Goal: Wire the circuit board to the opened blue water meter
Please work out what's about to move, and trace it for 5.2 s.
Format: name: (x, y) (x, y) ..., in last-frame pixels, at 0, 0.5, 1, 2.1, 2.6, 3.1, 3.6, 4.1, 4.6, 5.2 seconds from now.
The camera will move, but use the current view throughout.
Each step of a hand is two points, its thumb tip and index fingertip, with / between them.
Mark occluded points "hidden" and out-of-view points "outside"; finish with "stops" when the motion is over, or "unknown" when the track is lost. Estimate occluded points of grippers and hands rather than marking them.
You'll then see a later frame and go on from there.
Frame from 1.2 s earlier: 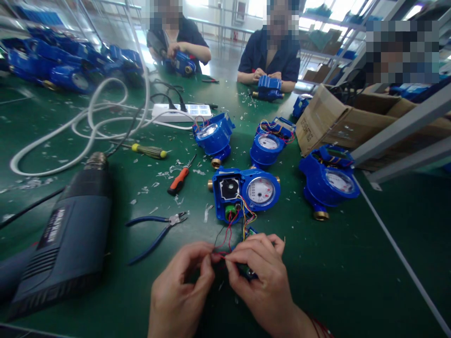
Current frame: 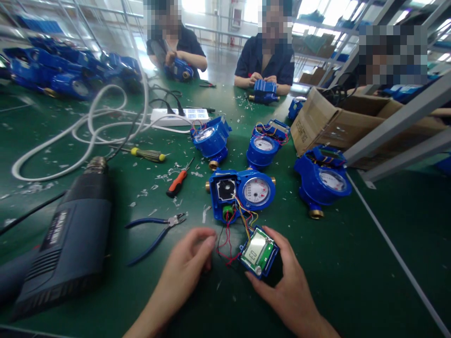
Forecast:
LCD circuit board in blue housing: (259, 253) (257, 250) (252, 248) (241, 244) (241, 244) (241, 244) (241, 244) (241, 244) (249, 245) (257, 252)
left hand: (215, 241)/(215, 238) (224, 238)/(223, 245) (227, 250)/(227, 250) (219, 253)/(228, 252) (221, 250)/(226, 255) (219, 254)/(226, 257) (214, 239)/(213, 247) (211, 240)/(218, 227) (216, 257)/(221, 251) (216, 254)/(221, 252)
right hand: (255, 268)/(265, 231) (254, 264)/(263, 228) (254, 261)/(254, 244) (233, 248)/(225, 248) (229, 245)/(223, 244) (231, 245)/(226, 245) (250, 236)/(247, 243) (260, 237)/(263, 219) (244, 269)/(255, 225) (254, 273)/(260, 231)

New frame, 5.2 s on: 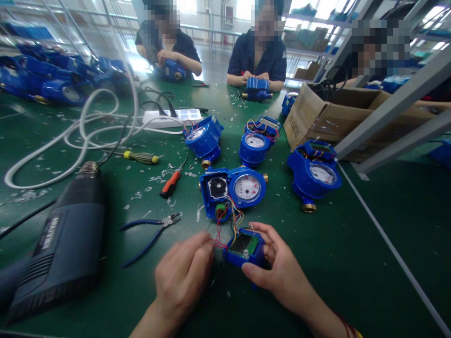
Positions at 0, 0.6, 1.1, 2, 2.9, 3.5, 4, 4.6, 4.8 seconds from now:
LCD circuit board in blue housing: (245, 247) (245, 246) (244, 246) (244, 249) (245, 237) (241, 244) (247, 255) (240, 248) (245, 245)
left hand: (208, 252)/(213, 249) (212, 255)/(212, 249) (216, 245)/(216, 248) (222, 252)/(224, 253) (222, 257)/(226, 256) (215, 240)/(217, 239) (205, 266)/(205, 257) (209, 239)/(210, 247) (196, 238)/(201, 227)
right hand: (244, 267)/(252, 226) (245, 259)/(252, 228) (243, 259)/(252, 227) (242, 253)/(242, 235) (235, 247)/(227, 251) (234, 264)/(256, 219) (252, 240)/(251, 230) (238, 261)/(249, 227) (241, 266)/(255, 223)

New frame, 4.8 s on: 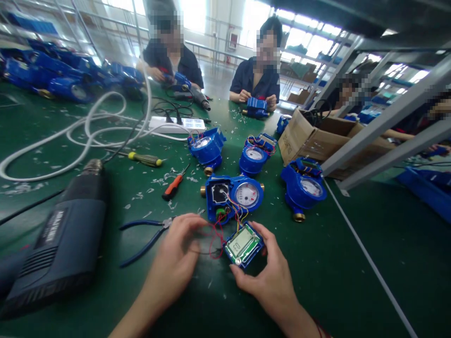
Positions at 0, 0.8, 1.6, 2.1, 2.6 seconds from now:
LCD circuit board in blue housing: (244, 246) (234, 247) (239, 253) stops
bundle of thin colored wires: (218, 237) (227, 222) stops
left hand: (201, 237)/(205, 227) (227, 210)/(228, 215) (217, 215)/(217, 216) (219, 219)/(218, 218) (220, 219)/(217, 222)
right hand: (239, 266)/(253, 226) (230, 266)/(239, 231) (229, 233)/(228, 227) (238, 227)/(237, 230) (236, 225)/(235, 237)

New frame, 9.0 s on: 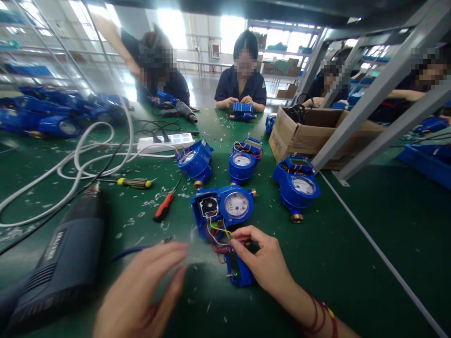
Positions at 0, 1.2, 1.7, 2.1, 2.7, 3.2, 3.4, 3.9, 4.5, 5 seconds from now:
bundle of thin colored wires: (221, 237) (229, 236) (226, 237) (225, 235) (226, 234) (227, 234) (227, 235) (225, 233) (228, 235) (231, 235)
left hand: (191, 267)/(198, 252) (225, 238)/(231, 240) (212, 231)/(216, 232) (209, 243)/(221, 230) (222, 240)/(224, 243) (221, 243)/(228, 243) (220, 238)/(225, 237) (211, 233)/(217, 227) (215, 238)/(225, 234) (220, 237)/(229, 232)
right hand: (234, 243)/(231, 240) (235, 243)/(231, 245) (237, 244)/(233, 246) (237, 244)/(233, 245) (234, 241)/(231, 237) (235, 239)/(229, 237) (246, 227)/(243, 231) (233, 240)/(229, 238) stops

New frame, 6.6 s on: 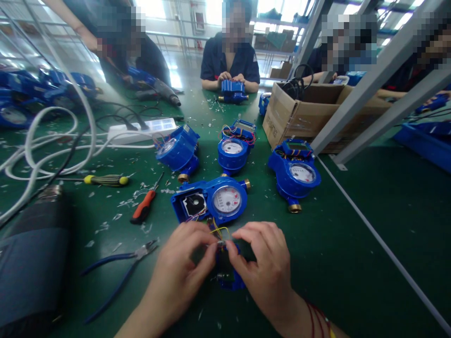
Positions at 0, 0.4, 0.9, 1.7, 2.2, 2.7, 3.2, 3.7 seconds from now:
right hand: (232, 242)/(234, 239) (225, 244)/(222, 246) (229, 248)/(224, 253) (239, 246)/(232, 252) (231, 239)/(227, 241) (224, 248)/(222, 252) (224, 249)/(222, 253) (221, 252)/(221, 254)

